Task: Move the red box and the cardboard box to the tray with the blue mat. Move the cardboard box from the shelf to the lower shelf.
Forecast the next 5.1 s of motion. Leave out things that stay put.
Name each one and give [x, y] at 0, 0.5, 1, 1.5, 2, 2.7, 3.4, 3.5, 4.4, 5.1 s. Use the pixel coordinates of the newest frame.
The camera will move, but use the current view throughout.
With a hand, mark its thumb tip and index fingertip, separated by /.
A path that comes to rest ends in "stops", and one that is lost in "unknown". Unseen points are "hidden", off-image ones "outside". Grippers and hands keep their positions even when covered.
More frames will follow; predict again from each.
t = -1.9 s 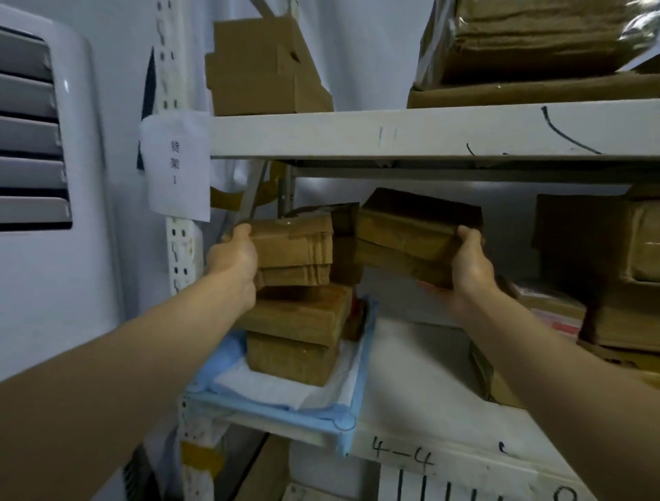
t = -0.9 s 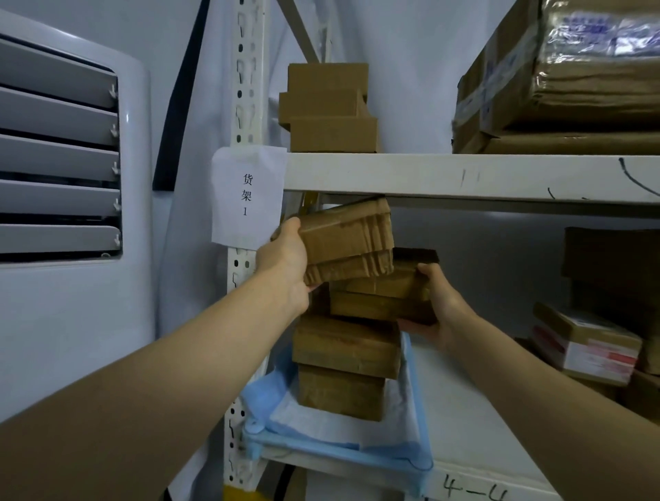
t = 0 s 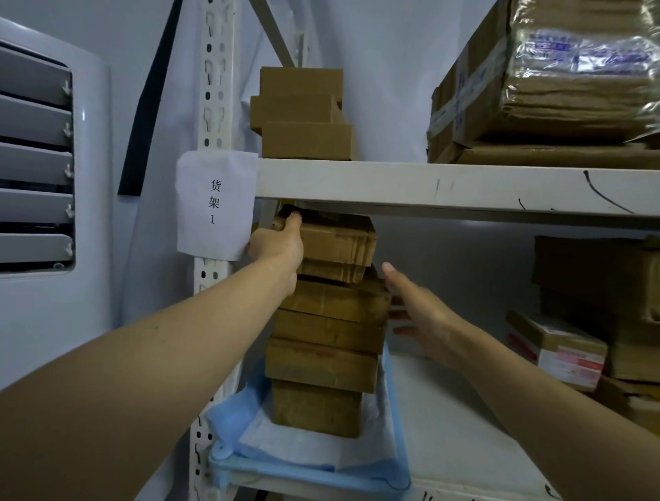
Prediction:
small creased cardboard box: [328, 244] [329, 259] [332, 257] [321, 256] [321, 256] [336, 257] stops
small box with red and white tape: [557, 351] [557, 351] [557, 351] [557, 351] [557, 351] [557, 351] [557, 351] [557, 351] [557, 351] [505, 339]
left hand: [294, 209]/[276, 230] [298, 226]/[287, 255] [300, 245]/[287, 262] [300, 260]/[284, 278] [296, 267]/[277, 275] [302, 262]/[298, 254] [294, 273]/[267, 243] [302, 276]/[274, 243] [529, 386]/[502, 382] [516, 319]/[519, 341]
right hand: [381, 266]/[384, 282] [352, 299]/[374, 277] [358, 314]/[377, 293] [343, 335]/[361, 307] [346, 340]/[364, 313] [343, 289]/[363, 264] [349, 307]/[389, 277] [360, 317]/[397, 284] [571, 381]/[615, 351] [517, 350]/[534, 316]

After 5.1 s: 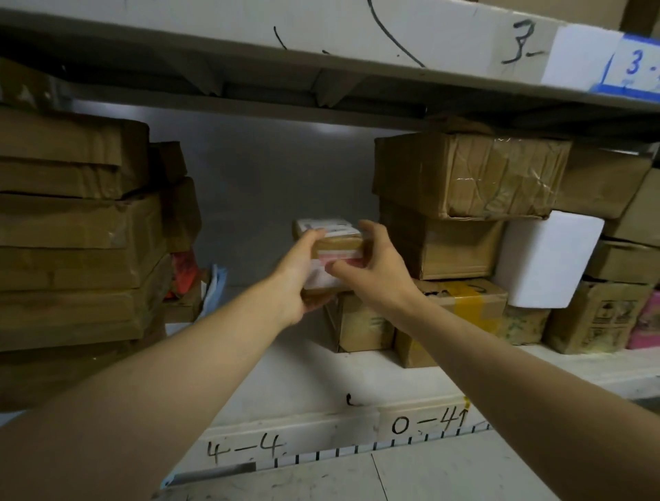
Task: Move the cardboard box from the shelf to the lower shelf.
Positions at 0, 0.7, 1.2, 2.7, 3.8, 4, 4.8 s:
small box with red and white tape: [330, 254] [261, 273] [256, 279] outside outside outside outside
small brown box with barcode: [360, 321] [346, 311] [329, 291] outside outside outside outside
left hand: [330, 229]/[338, 254] [248, 257]/[270, 271] [226, 266]/[262, 277] outside outside outside outside
right hand: [327, 264]/[355, 225] [321, 293]/[361, 264] [321, 279]/[359, 262] outside outside outside outside

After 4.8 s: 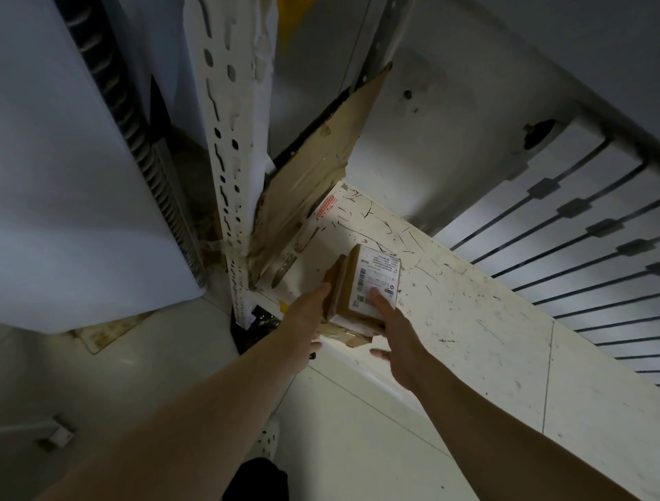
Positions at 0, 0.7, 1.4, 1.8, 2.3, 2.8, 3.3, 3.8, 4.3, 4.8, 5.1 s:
small box with red and white tape: [368, 289] [345, 243] stops
left hand: [330, 285]/[320, 300] [321, 241]/[304, 256] unknown
right hand: [369, 291]/[363, 300] [364, 250]/[373, 268] unknown

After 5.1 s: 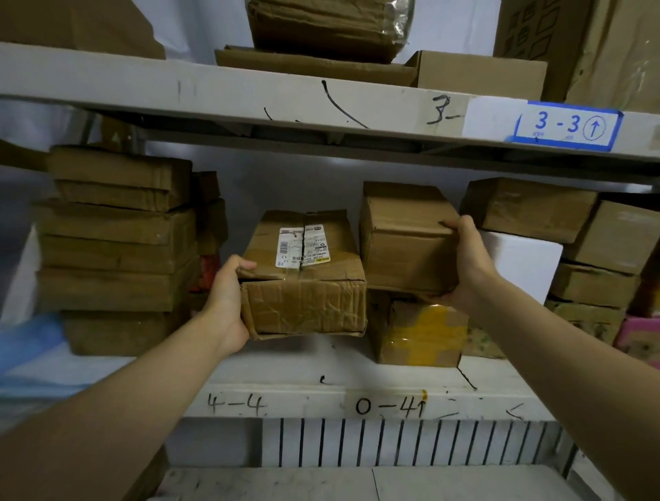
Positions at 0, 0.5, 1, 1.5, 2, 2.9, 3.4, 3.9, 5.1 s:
crumpled taped box with split label: [303, 275] [240, 364] outside outside outside outside outside outside outside
plain brown cardboard box: [408, 239] [381, 279] [252, 361] outside outside outside outside outside outside
left hand: [259, 262]/[276, 271] [172, 370]/[184, 358] outside outside outside outside outside outside outside
right hand: [444, 221]/[441, 239] [434, 262]/[409, 274] [344, 346]/[307, 338] outside outside outside outside outside [311, 467]/[309, 489]

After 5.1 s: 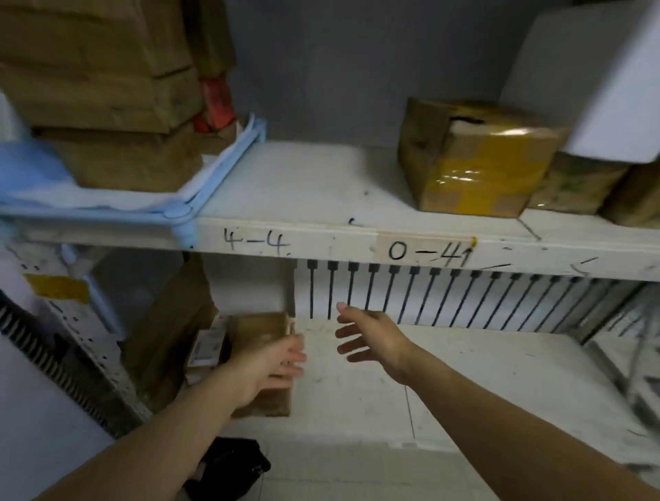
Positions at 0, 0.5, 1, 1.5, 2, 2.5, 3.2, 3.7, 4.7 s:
brown box with white shipping label: hidden outside outside outside outside outside outside [513, 44] [512, 41]
box with yellow tape: [476, 158] [476, 158] [476, 158] [476, 158] [476, 158] [476, 158] [476, 158] [470, 177] [426, 171]
left hand: [303, 340]/[308, 349] [424, 141]/[423, 169] [471, 52]/[439, 88] outside outside outside [412, 32]/[405, 79] [455, 106]/[460, 146] [422, 87]/[409, 140]
right hand: [340, 304]/[337, 322] [545, 210]/[524, 224] [630, 86]/[615, 106] outside outside outside outside outside/[561, 51] [594, 13]/[572, 37]

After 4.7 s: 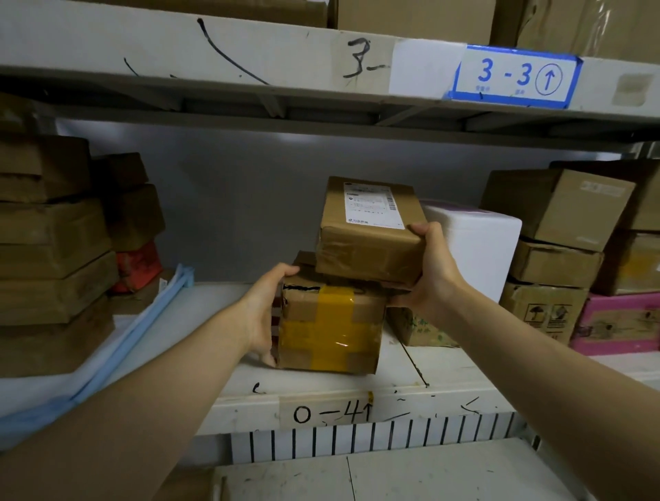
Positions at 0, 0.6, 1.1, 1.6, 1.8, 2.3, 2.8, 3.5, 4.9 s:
brown box with white shipping label: [371, 231] [357, 245] [351, 275] [364, 293] [343, 292] [168, 409] outside outside outside
box with yellow tape: [330, 320] [309, 343] [294, 400] [319, 410] [298, 417] outside outside outside outside
left hand: [305, 270]/[307, 302] [281, 299]/[266, 324] [249, 349]/[255, 381] [300, 400]/[279, 406] [264, 424]/[253, 411] unknown
right hand: [409, 228]/[402, 239] [409, 238]/[395, 248] [411, 269]/[390, 280] [424, 283]/[406, 293] [410, 289]/[384, 299] [275, 396]/[238, 394] outside outside outside

